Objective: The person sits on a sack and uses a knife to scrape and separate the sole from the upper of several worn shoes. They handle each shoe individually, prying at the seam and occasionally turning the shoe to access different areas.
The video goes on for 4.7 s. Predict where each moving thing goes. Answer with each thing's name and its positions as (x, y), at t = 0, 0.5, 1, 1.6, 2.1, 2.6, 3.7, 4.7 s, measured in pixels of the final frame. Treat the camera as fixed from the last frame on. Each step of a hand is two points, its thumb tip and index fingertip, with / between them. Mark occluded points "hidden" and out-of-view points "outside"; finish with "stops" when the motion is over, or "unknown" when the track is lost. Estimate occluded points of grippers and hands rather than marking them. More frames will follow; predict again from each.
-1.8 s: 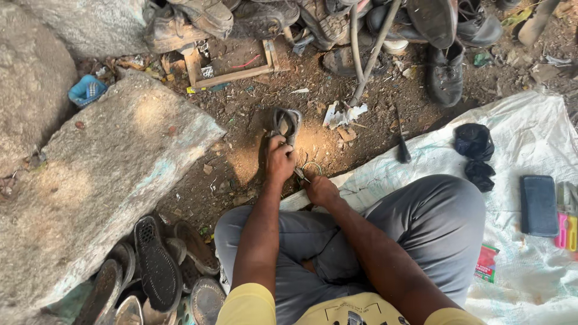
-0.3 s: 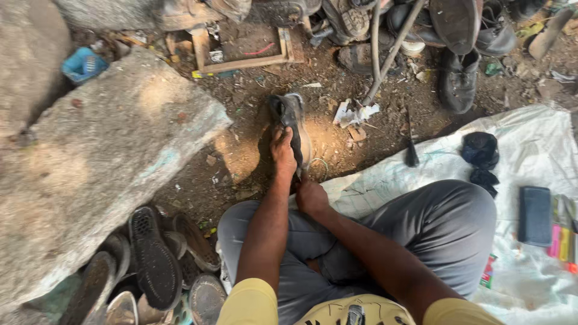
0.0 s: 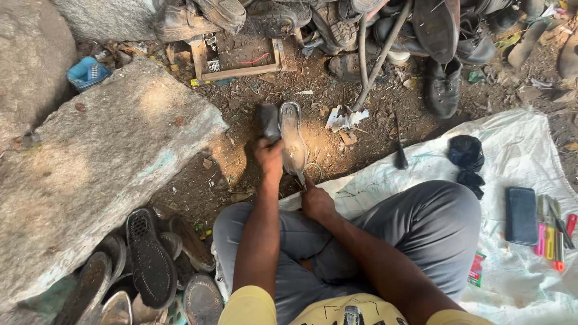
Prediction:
blue-handled knife: (302, 181) (299, 172) (278, 138) (289, 157) (291, 166) (284, 165) (295, 183) (301, 192)
black shoe upper: (268, 126) (247, 150) (254, 141) (257, 135) (260, 133) (254, 140) (248, 149) (240, 143)
worn grey shoe sole: (293, 140) (293, 140) (293, 140) (293, 140) (293, 140) (293, 140) (293, 140) (277, 137)
left hand: (283, 141)/(278, 138) (274, 147)/(261, 140) (273, 148)/(272, 147) (270, 140)/(267, 137) (274, 147)/(274, 134) (277, 142)/(267, 144) (281, 143)/(265, 151) (270, 140)/(260, 143)
right hand: (303, 192)/(310, 176) (302, 188)/(307, 173) (283, 149)/(280, 136) (293, 168)/(291, 152) (300, 182)/(301, 174) (294, 173)/(297, 183) (301, 189)/(310, 198) (310, 204)/(315, 202)

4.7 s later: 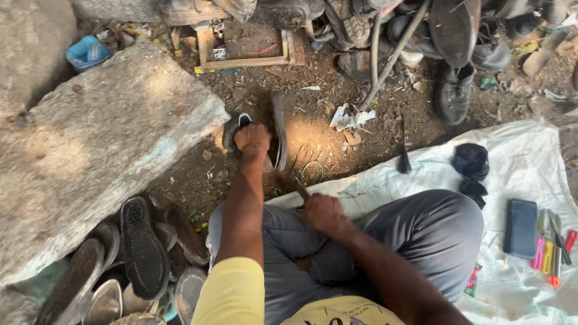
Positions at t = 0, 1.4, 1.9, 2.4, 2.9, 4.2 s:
blue-handled knife: (301, 190) (318, 154) (322, 156) (311, 144) hidden hidden
black shoe upper: (242, 137) (258, 126) (258, 126) (264, 161) hidden hidden
worn grey shoe sole: (279, 134) (294, 124) (297, 127) (288, 109) (288, 109) (239, 141)
left hand: (272, 136)/(262, 138) (296, 128)/(285, 116) (283, 111)/(276, 114) (287, 131)/(259, 136) outside (217, 173)/(205, 170)
right hand: (309, 203)/(315, 201) (322, 164)/(333, 167) (319, 157)/(320, 146) (323, 166)/(324, 162) (323, 172)/(323, 167) (330, 146)/(340, 145)

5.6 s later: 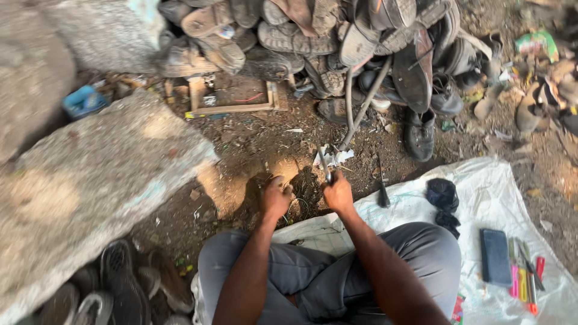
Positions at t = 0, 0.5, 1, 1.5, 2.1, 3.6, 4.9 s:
blue-handled knife: (324, 165) hidden hidden hidden (359, 241) (396, 158) (290, 121)
bundle of grey rubber strips: (361, 101) (362, 87) (363, 90) (362, 150) (386, 145) outside (232, 214)
left hand: (288, 186)/(281, 178) (288, 178)/(284, 177) (287, 175)/(283, 174) (286, 173)/(281, 173) (357, 119)/(364, 141) outside (142, 324)/(128, 309)
right hand: (326, 184)/(332, 180) (347, 112)/(354, 101) (351, 126)/(353, 134) (345, 185)/(343, 190) (349, 210)/(347, 208) (377, 168)/(374, 165) (258, 136)/(264, 130)

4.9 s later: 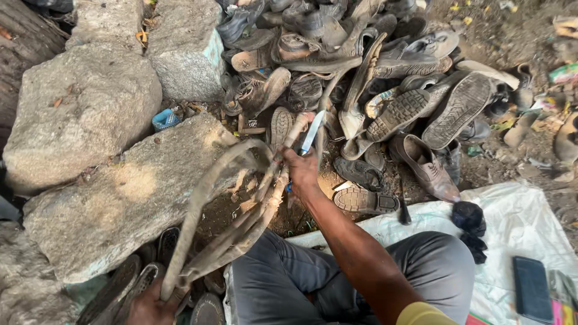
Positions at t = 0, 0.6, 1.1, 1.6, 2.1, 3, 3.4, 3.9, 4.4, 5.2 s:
blue-handled knife: (309, 140) (195, 87) (293, 138) (334, 132) (363, 168) (380, 146) (362, 148) hidden hidden (355, 165)
bundle of grey rubber strips: (257, 199) (190, 206) (268, 200) (312, 171) (334, 183) (158, 147) outside outside outside outside
left hand: (182, 288)/(174, 275) (162, 300)/(150, 289) (212, 278)/(199, 250) (278, 162)/(296, 144) (339, 169)/(353, 159) (102, 141)/(88, 119) outside (30, 207)/(31, 210) (33, 220)/(36, 226) outside
right hand: (283, 149)/(289, 147) (172, 150)/(195, 111) (282, 164)/(286, 147) (323, 155)/(325, 142) (361, 165)/(350, 168) (363, 150)/(364, 148) (347, 153)/(353, 148) (359, 157)/(362, 152) (346, 151)/(350, 147) (350, 176)/(351, 167)

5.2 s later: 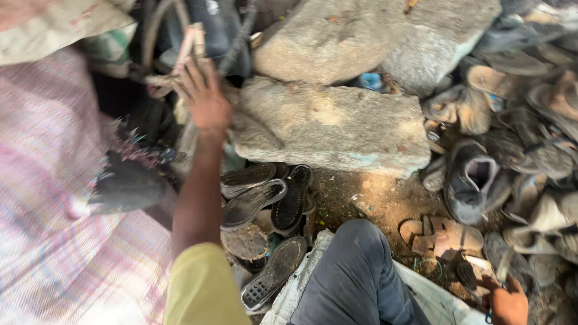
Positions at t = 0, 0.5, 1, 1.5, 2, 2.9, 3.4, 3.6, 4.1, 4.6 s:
blue-handled knife: (502, 271) (497, 271) (509, 273) (528, 262) (444, 258) (441, 253) (438, 260) (433, 263) (416, 265) (472, 275)
bundle of grey rubber strips: (185, 63) (237, 60) hidden hidden hidden hidden hidden hidden hidden hidden
brown strapped sandal: (441, 239) (441, 239) (441, 239) (429, 245) (413, 239) (423, 242) (426, 246) (423, 247) (429, 244) (428, 240)
left hand: (233, 86)/(206, 61) (260, 84)/(234, 79) (442, 240)/(450, 218) (443, 261)/(440, 235) (424, 236)/(420, 229) (428, 239)/(426, 228) (434, 237)/(430, 231) (433, 234)/(430, 230) (434, 231)/(431, 228) (436, 225)/(428, 225)
right hand: (486, 275)/(492, 268) (482, 283)/(499, 278) (501, 272)/(505, 270) (511, 274)/(514, 269) (447, 279)/(444, 271) (442, 266)/(436, 270) (438, 262)/(434, 266) (434, 265)/(433, 268) (413, 274)/(416, 282) (468, 291)/(472, 291)

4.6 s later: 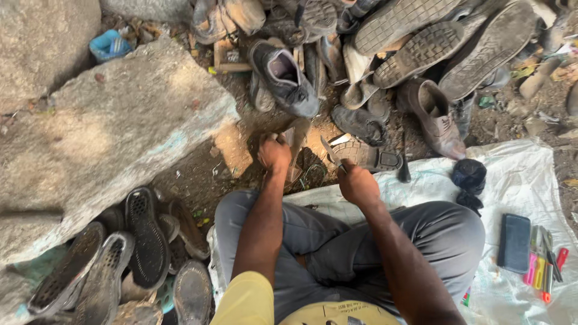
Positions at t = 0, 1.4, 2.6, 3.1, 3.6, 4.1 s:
blue-handled knife: (332, 155) (319, 157) (319, 161) (320, 161) (319, 160) (314, 157)
left hand: (284, 135)/(280, 139) (311, 167)/(305, 162) (313, 164)/(312, 158) (310, 157)/(311, 155) (313, 160)/(308, 155) (314, 153)/(307, 135)
right hand: (336, 172)/(340, 166) (323, 171)/(328, 170) (323, 173)/(326, 172) (323, 173)/(323, 173) (321, 173)/(323, 174) (315, 162)/(319, 161)

